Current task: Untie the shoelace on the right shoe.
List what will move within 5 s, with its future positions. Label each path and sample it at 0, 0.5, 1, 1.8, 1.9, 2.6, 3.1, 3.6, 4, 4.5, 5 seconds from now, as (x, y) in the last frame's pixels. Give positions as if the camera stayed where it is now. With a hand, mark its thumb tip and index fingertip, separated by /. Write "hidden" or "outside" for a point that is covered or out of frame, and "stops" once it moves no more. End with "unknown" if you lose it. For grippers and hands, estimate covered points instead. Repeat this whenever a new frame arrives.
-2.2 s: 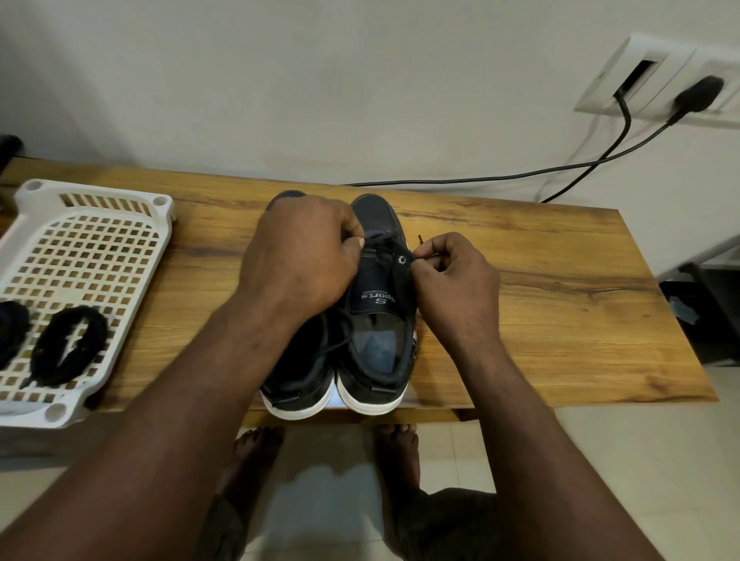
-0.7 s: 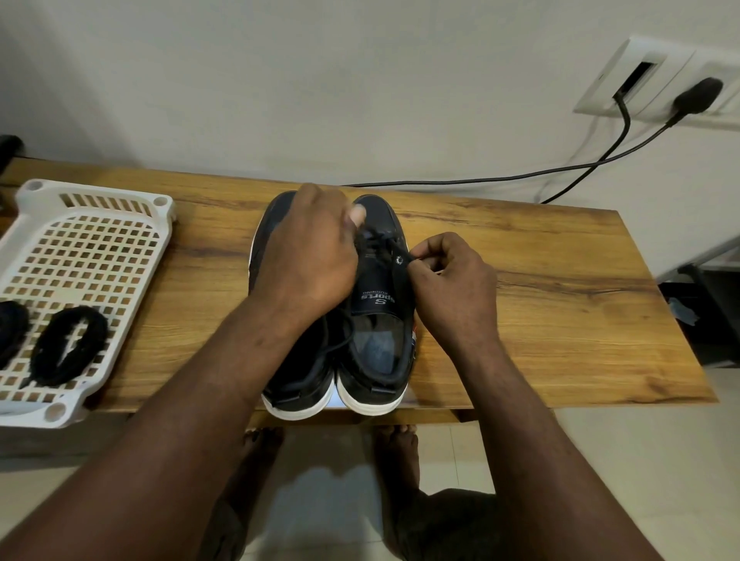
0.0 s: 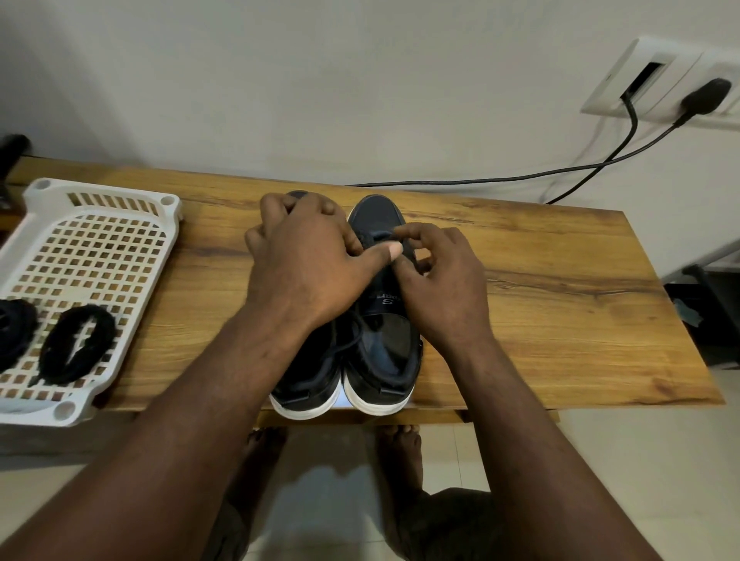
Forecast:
black shoelace: (391, 243) (385, 257) (416, 257) (441, 272) (425, 277) (494, 273) (427, 276) (458, 278) (440, 282) (435, 310) (466, 293)
left hand: (393, 246)/(357, 258) (346, 249)/(341, 245) (341, 250)/(343, 249) (344, 246)/(345, 240) (346, 246)/(345, 239) (348, 249)/(349, 240) (405, 249)/(378, 259) (375, 262)/(369, 256) (361, 263)/(360, 247) stops
right hand: (396, 253)/(396, 225) (368, 261)/(383, 257) (431, 218)/(448, 228) (481, 218)/(479, 219) (438, 233)/(438, 233) (507, 210)/(492, 236) (418, 273)/(417, 277) (494, 239)/(491, 231) (440, 238)/(440, 247) (424, 272)/(431, 274) (498, 224)/(494, 236)

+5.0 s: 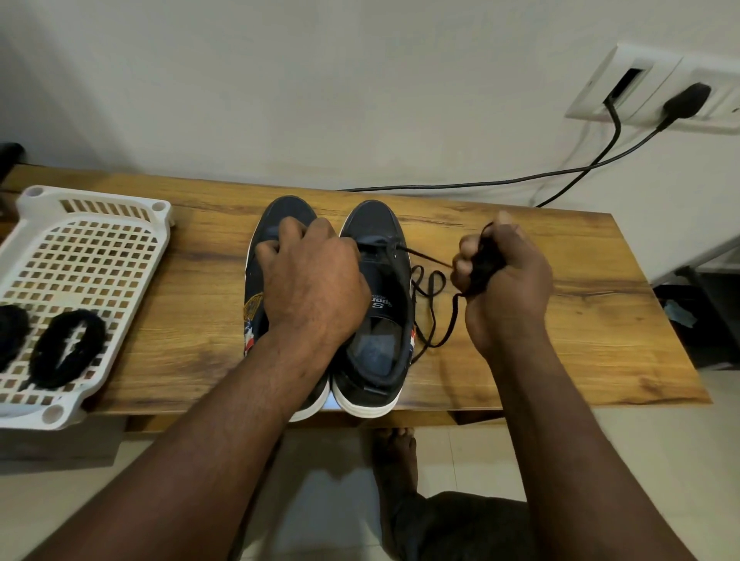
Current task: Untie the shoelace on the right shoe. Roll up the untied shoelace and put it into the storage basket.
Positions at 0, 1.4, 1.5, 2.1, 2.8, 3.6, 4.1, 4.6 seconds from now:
black shoelace: (451, 295) (433, 303) (428, 305) (426, 328) (411, 350) (415, 342) (417, 375) (444, 392)
black sneaker with white sole: (373, 310) (375, 310) (376, 311) (380, 348) stops
left hand: (348, 265)/(348, 251) (365, 249)/(362, 246) (386, 228)/(375, 242) (410, 234)/(411, 256) (395, 336)/(399, 360) (389, 393)/(409, 414) (402, 327)/(390, 362) (409, 302)/(401, 331)
right hand: (481, 227)/(477, 239) (432, 238)/(424, 250) (420, 243)/(414, 255) (425, 257)/(433, 208) (409, 358)/(388, 349) (451, 275)/(423, 249) (399, 323)/(377, 342) (433, 331)/(417, 384)

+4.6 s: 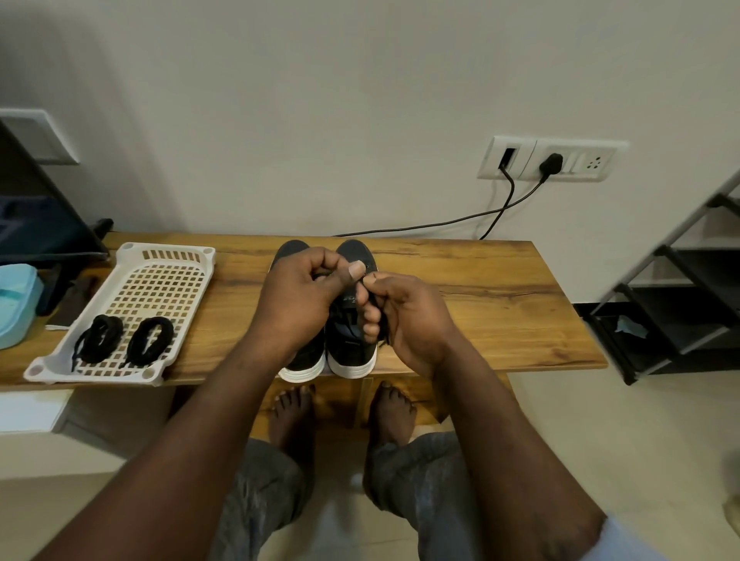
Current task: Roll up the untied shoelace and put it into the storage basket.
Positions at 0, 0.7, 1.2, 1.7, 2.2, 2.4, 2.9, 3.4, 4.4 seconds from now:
black shoelace: (377, 307) (388, 272) (392, 281) (398, 279) (397, 278) (392, 286) (390, 291) (381, 294) (367, 286)
left hand: (356, 262)/(354, 279) (374, 305)/(378, 323) (374, 264)/(389, 284) (366, 289)/(370, 303) (351, 277)/(359, 280) (367, 271)/(382, 237) (376, 277)/(399, 268) (349, 260)/(362, 265) (352, 246)/(348, 254)
right hand: (371, 279)/(361, 298) (396, 245)/(388, 224) (399, 250)/(381, 244) (396, 256)/(374, 236) (400, 258)/(372, 252) (394, 261)/(370, 255) (388, 267)/(367, 258) (381, 270)/(362, 265) (368, 281)/(346, 292)

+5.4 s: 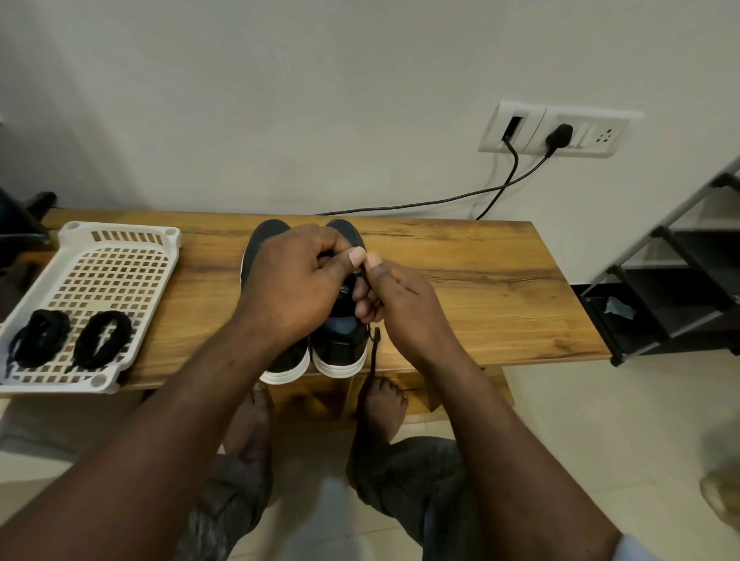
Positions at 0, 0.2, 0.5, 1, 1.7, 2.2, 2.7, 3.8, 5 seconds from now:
black shoelace: (370, 303) (372, 289) (398, 249) (362, 294) (381, 276) (385, 260) (394, 252) (320, 249) (214, 264)
left hand: (356, 249)/(354, 265) (352, 249)/(357, 270) (374, 295)/(380, 314) (348, 238)/(345, 263) (377, 272)/(377, 293) (357, 265)/(360, 292) (388, 276)/(370, 281) (303, 259)/(305, 247) (201, 259)/(198, 258)
right hand: (373, 258)/(356, 296) (385, 242)/(353, 282) (459, 214)/(383, 220) (388, 240)/(336, 298) (405, 238)/(351, 264) (437, 224)/(372, 240) (444, 226)/(370, 229) (348, 235)/(311, 250) (229, 259)/(230, 242)

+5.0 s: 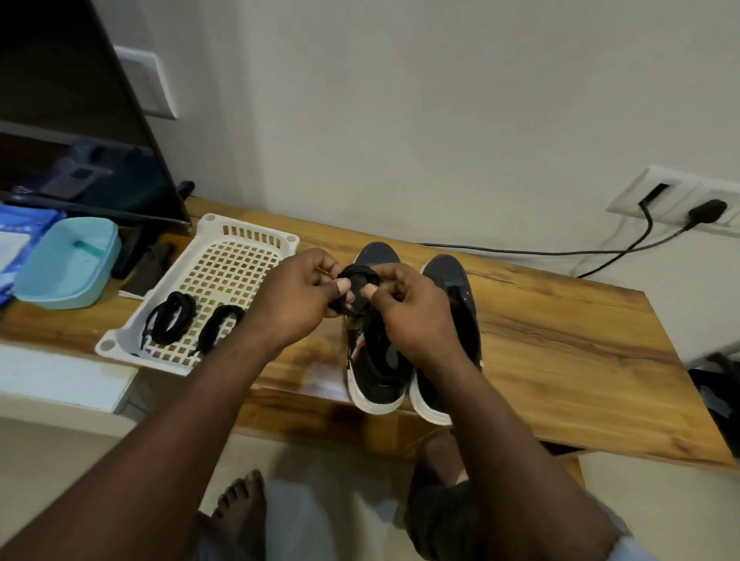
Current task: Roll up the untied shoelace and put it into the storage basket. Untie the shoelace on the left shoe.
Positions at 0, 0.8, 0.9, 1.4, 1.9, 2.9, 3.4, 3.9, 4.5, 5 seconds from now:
black shoelace: (356, 289) (240, 252) (231, 251) (218, 253) stops
black shoelace: hidden hidden hidden hidden hidden (385, 303) (407, 306) (400, 299) (407, 303) (403, 297)
left hand: (340, 280)/(338, 279) (219, 254)/(226, 239) (213, 253)/(213, 237) (204, 258)/(196, 248) (214, 251)/(210, 245) (376, 338)/(376, 285) (401, 295)/(395, 292) (375, 258)/(383, 251) (388, 288)/(394, 271) (386, 257)/(398, 244)
right hand: (366, 285)/(368, 268) (247, 244)/(249, 231) (239, 244)/(245, 229) (232, 248)/(235, 239) (248, 244)/(248, 248) (401, 336)/(412, 312) (428, 304)/(436, 322) (422, 284)/(425, 279) (426, 284)/(432, 274) (420, 286)/(422, 292)

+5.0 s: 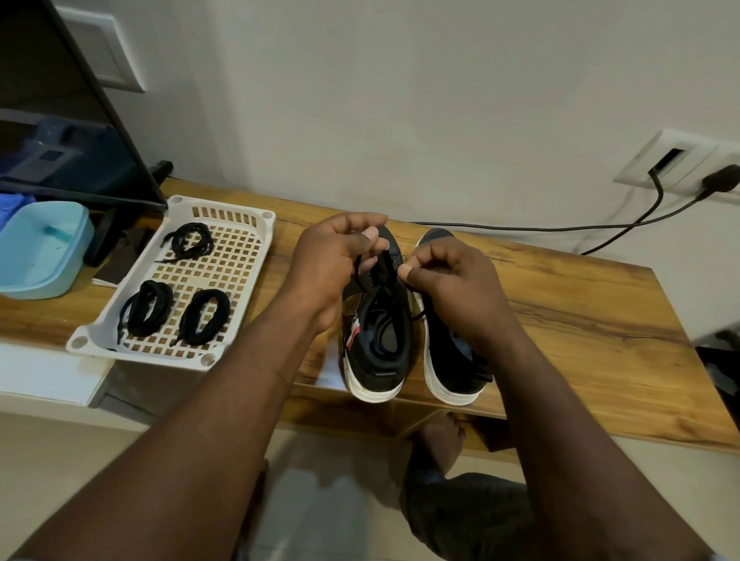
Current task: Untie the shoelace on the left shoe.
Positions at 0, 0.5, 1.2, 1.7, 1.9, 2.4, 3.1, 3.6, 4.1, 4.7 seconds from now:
black shoelace: (387, 278) (392, 281) (390, 272) (392, 276) (388, 280) (385, 274) (387, 276) (384, 272) (396, 252) (382, 247)
left hand: (368, 235)/(381, 220) (367, 220)/(370, 213) (327, 198)/(333, 210) (391, 275)/(385, 275) (386, 276)/(386, 276) (384, 270)/(378, 286) (371, 269)/(373, 263) (363, 275)/(372, 269) (362, 266)/(372, 269) (293, 220)/(269, 182)
right hand: (406, 265)/(408, 271) (476, 220)/(478, 219) (457, 224)/(443, 238) (403, 277)/(396, 273) (398, 283)/(394, 279) (393, 279)/(396, 288) (406, 282)/(399, 289) (400, 266)/(394, 277) (435, 220)/(440, 211) (487, 200)/(495, 173)

